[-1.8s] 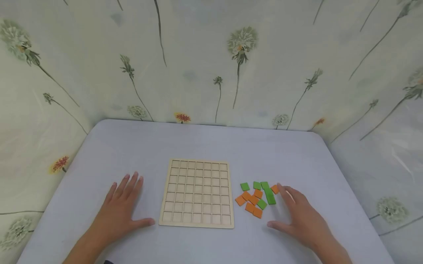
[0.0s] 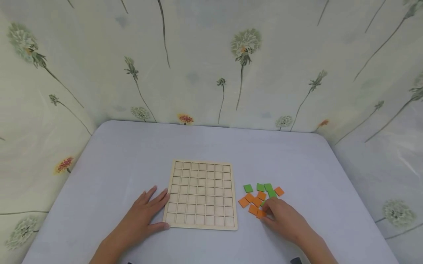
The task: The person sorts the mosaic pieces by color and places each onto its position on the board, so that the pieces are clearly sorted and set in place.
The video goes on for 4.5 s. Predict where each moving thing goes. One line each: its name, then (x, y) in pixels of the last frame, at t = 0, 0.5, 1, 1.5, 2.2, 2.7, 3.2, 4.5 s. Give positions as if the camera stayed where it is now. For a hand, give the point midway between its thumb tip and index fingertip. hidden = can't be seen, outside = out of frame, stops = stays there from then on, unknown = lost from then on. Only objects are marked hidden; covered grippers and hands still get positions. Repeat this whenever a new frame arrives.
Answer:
orange square mosaic tile: (260, 215) (261, 215) (258, 215) (254, 210) (245, 204) (238, 201) (231, 194) (211, 188)
right hand: (268, 214) (268, 214) (266, 212) (263, 206) (254, 201) (247, 197) (241, 191) (222, 186)

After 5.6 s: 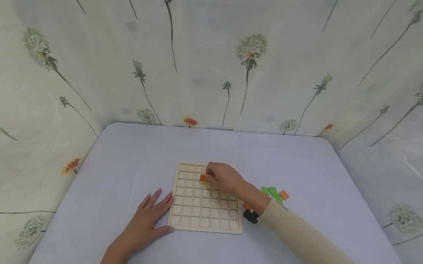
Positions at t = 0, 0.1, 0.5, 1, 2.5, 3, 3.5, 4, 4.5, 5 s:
right hand: (215, 175) (214, 173) (212, 172) (210, 171) (209, 172) (211, 170) (217, 170) (221, 173) (228, 177) (235, 181)

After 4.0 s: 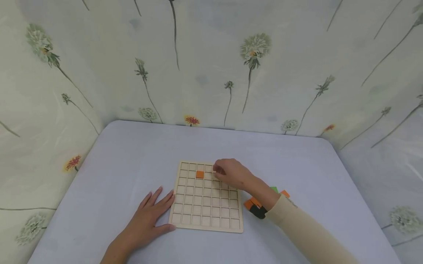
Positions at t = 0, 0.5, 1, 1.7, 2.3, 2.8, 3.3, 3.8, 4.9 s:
right hand: (222, 172) (230, 176) (236, 180) (248, 191) (254, 199) (257, 202) (259, 203) (259, 202) (258, 198)

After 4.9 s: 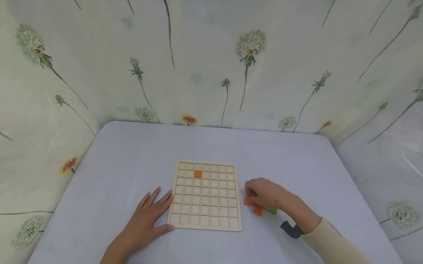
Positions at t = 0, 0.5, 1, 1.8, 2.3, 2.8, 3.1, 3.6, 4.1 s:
orange square mosaic tile: (247, 201) (244, 195) (235, 191) (221, 186) (212, 183) (209, 177) stops
right hand: (256, 196) (253, 190) (244, 187) (230, 182) (222, 179) (218, 174) stops

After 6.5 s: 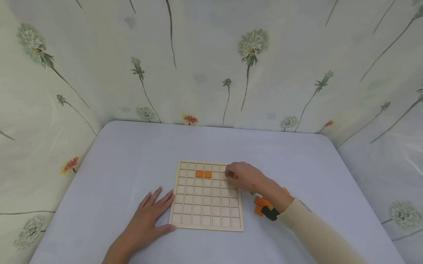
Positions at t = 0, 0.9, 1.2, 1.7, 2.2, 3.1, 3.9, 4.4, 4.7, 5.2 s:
right hand: (234, 177) (244, 181) (249, 183) (254, 187) (257, 191) (265, 195) (267, 200) (268, 200) (267, 199) (266, 196)

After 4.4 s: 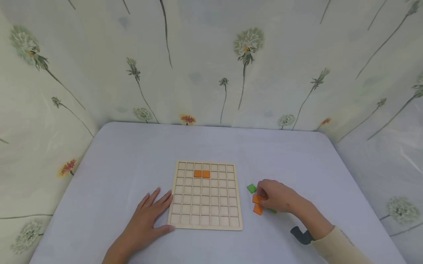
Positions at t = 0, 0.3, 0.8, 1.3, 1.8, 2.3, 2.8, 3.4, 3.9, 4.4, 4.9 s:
orange square mosaic tile: (256, 199) (256, 199) (255, 199) (252, 197) (247, 192) (241, 188) (237, 186) (230, 184) (226, 185) (223, 186) (221, 185)
right hand: (266, 198) (266, 198) (265, 195) (261, 193) (256, 189) (250, 185) (247, 183) (240, 181) (236, 181) (232, 182) (231, 181)

